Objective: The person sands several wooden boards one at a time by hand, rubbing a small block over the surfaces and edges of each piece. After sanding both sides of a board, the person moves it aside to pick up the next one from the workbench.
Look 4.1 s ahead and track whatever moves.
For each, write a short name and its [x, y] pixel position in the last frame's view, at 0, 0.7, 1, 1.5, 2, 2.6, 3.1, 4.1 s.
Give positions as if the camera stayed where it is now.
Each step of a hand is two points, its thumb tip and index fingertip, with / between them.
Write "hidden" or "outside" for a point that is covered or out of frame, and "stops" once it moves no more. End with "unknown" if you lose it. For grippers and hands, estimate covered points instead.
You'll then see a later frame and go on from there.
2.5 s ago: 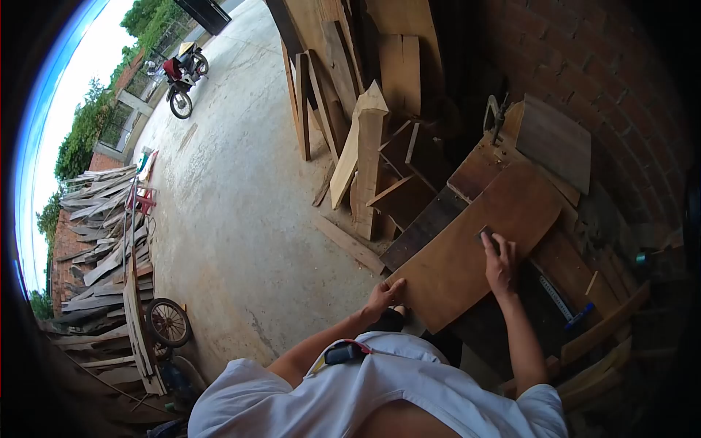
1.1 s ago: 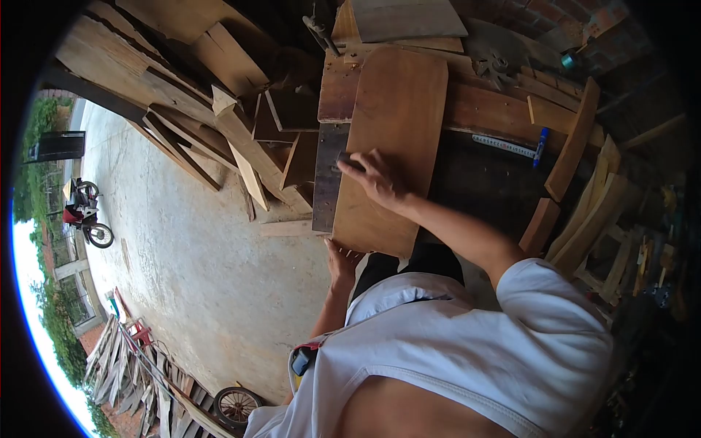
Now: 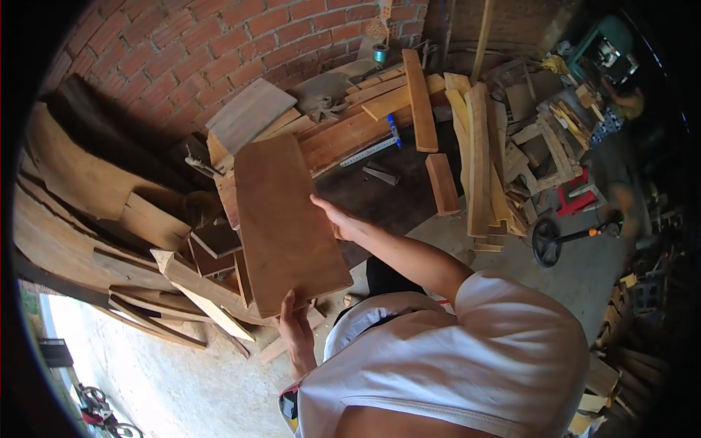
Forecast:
wide brown wooden board: [285, 224] [300, 136] [283, 81] [254, 106] [254, 112] stops
small dark sanding block: [381, 173] [381, 173] [381, 173] [381, 173] [381, 173] [381, 173] [374, 171] [283, 178]
narrow brown wooden plank: [419, 101] [419, 101] [419, 101] [419, 101] [418, 94] [338, 120] [268, 244] [291, 230]
left hand: [289, 294]/[282, 283] [222, 207]/[234, 202] [290, 212]/[296, 210] [266, 223]/[270, 223] [281, 228]/[286, 224] [324, 222]/[328, 216] [287, 311]/[286, 291] [296, 311]/[263, 297]
right hand: [309, 195]/[301, 208] [341, 121]/[332, 125] [292, 79]/[292, 83] [252, 107]/[256, 112] [406, 120]/[424, 102] [340, 205]/[366, 166] [371, 188]/[373, 165] [289, 184]/[279, 174]

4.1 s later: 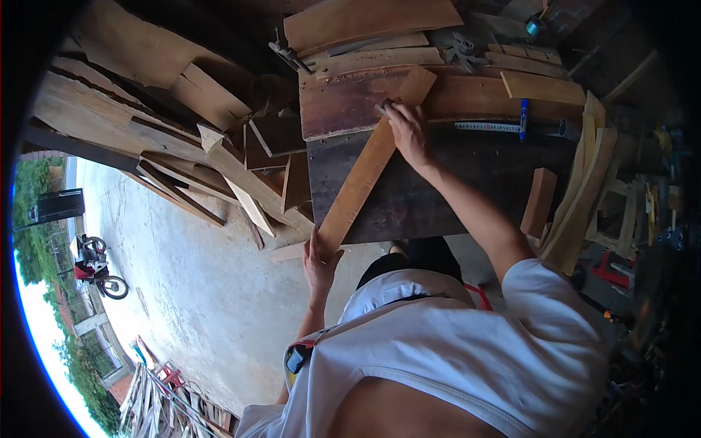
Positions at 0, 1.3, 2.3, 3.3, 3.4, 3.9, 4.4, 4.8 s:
small dark sanding block: [386, 107] [334, 257] [376, 122] [349, 168] [331, 242] [379, 62] [342, 227] [341, 191]
narrow brown wooden plank: [369, 164] [368, 164] [367, 173] [356, 175] [358, 171] [348, 172] stops
left hand: [339, 253]/[310, 226] [336, 255]/[311, 235] [347, 262]/[338, 254] [344, 270]/[317, 250] [344, 270]/[316, 252] [342, 282]/[338, 271] [342, 276]/[337, 269] [342, 276]/[338, 268]
right hand: [393, 121]/[387, 105] [348, 262]/[334, 259] [390, 138]/[380, 126] [357, 179]/[345, 169] [350, 235]/[335, 231] [390, 65]/[383, 52] [351, 228]/[332, 227] [350, 204]/[333, 197]

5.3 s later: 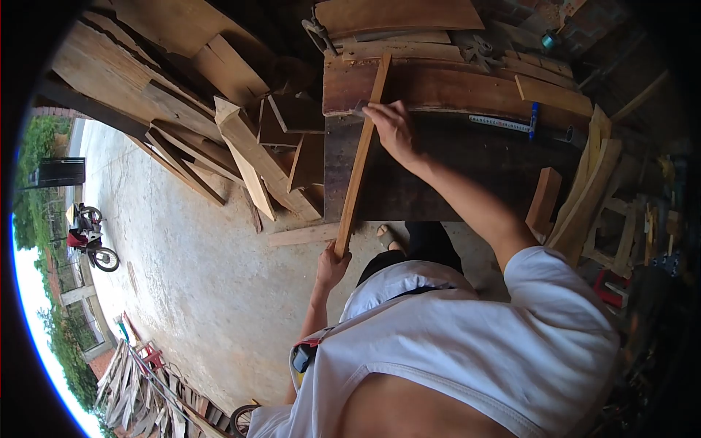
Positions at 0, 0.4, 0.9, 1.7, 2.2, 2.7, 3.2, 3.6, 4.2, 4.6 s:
small dark sanding block: [368, 111] [354, 205] [356, 147] [359, 81] [360, 143] [355, 110] [452, 140] [472, 158] stops
narrow brown wooden plank: [360, 157] [361, 165] [357, 162] [358, 159] [364, 161] [360, 161] [364, 149] [437, 41] [437, 4] [419, 5]
pale curved wooden strip: [589, 199] [589, 199] [589, 199] [589, 199] [589, 199] [589, 199] [589, 199] [589, 199] [595, 190] [578, 176]
left hand: [347, 254]/[342, 244] [356, 255]/[360, 245] [361, 256]/[329, 230] [357, 256]/[328, 234] [353, 273]/[343, 242] [352, 261]/[346, 246] [356, 243]/[350, 228] [381, 110]/[370, 86] [382, 20]/outside [451, 113]/[462, 83]
right hand: [377, 118]/[366, 108] [368, 216]/[355, 206] [367, 154]/[352, 149] [371, 89]/[362, 78] [367, 152]/[355, 142] [367, 117]/[354, 108] [458, 151]/[460, 134] [508, 158]/[517, 143] [578, 206]/[598, 210] [574, 177]/[572, 174]

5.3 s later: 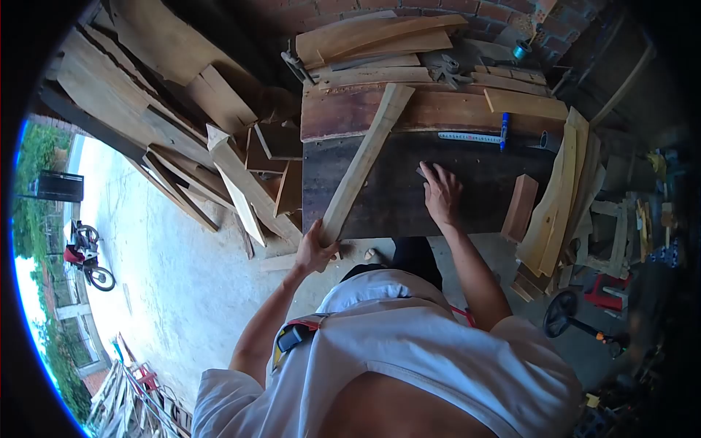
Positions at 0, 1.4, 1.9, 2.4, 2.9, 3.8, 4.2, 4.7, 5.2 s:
small dark sanding block: [425, 172] [379, 105] [373, 104] [366, 116] [374, 100] [337, 196] [325, 265] [326, 241] [337, 229]
pale curved wooden strip: [363, 164] [355, 165] [354, 162] [352, 164] [348, 177] [346, 183] [345, 182] [352, 179] [359, 174]
left hand: [338, 243]/[326, 223] [331, 240]/[310, 213] [338, 243]/[329, 221] [337, 242]/[327, 218] [334, 251]/[308, 231] [338, 270]/[325, 252] [295, 250]/[323, 247] [326, 256]/[337, 255] [343, 260]/[341, 256]
right hand: [426, 186]/[424, 163] [388, 110]/[379, 99] [377, 109]/[371, 96] [374, 122]/[367, 111] [379, 106]/[373, 94] [351, 200]/[335, 193] [342, 261]/[322, 263] [340, 248]/[321, 244] [353, 234]/[335, 227]

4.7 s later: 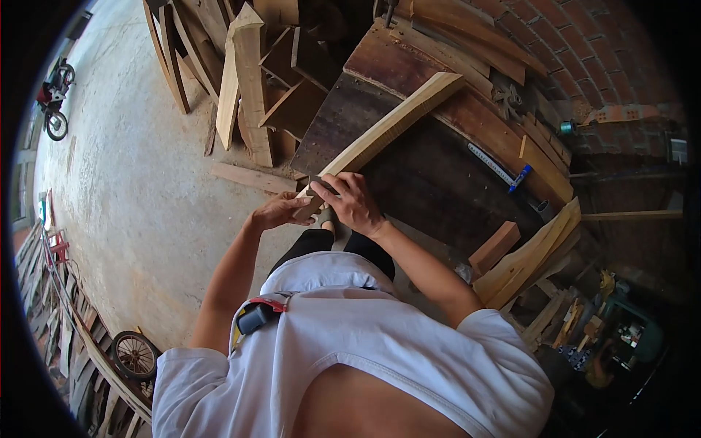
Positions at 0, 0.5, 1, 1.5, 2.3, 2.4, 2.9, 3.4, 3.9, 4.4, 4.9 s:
small dark sanding block: [321, 184] [337, 176] [399, 121] [423, 104] [365, 160] [402, 137] [378, 146] [466, 116] [451, 127] [399, 145] [477, 116]
pale curved wooden strip: [378, 136] [388, 137] [388, 136] [387, 137] [394, 142] [395, 145] [390, 155] [402, 162] [401, 157] [404, 156] [397, 160]
left hand: [307, 196]/[314, 199] [324, 210]/[320, 203] [321, 208]/[320, 206] [323, 208]/[322, 205] [321, 207]/[318, 184] [310, 202]/[315, 173] [318, 211]/[301, 185] [335, 216]/[338, 217] [325, 203]/[316, 186] stops
right hand: [331, 197]/[315, 185] [350, 190]/[337, 173] [401, 137]/[398, 117] [423, 118]/[424, 99] [375, 175]/[369, 153] [408, 154]/[406, 132] [390, 160]/[381, 141] [461, 125]/[468, 108] [451, 139]/[455, 121] [407, 160]/[403, 141] [478, 127]/[481, 111]

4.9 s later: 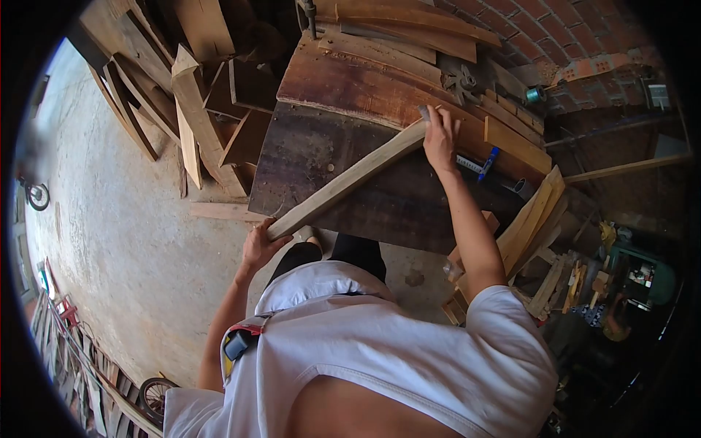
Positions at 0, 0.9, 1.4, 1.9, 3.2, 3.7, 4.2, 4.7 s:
small dark sanding block: [426, 113] [287, 220] [391, 157] [415, 156] [339, 185] [462, 175] [460, 183] hidden
pale curved wooden strip: [353, 177] [352, 175] [357, 190] [360, 183] [368, 172] [366, 168] [379, 158] [446, 42]
left hand: [289, 238]/[276, 222] [286, 241]/[287, 229] [277, 234]/[268, 216] [281, 234]/[274, 215] [279, 233]/[270, 210] [280, 231]/[270, 211] [277, 223]/[277, 201] [250, 99]/[268, 94]
right hand: [430, 124]/[429, 107] [309, 224]/[291, 210] [394, 164]/[401, 146] [409, 167]/[420, 147] [349, 196]/[341, 174] [455, 179]/[472, 170] [374, 165]/[365, 158] [449, 29]/[443, 33]

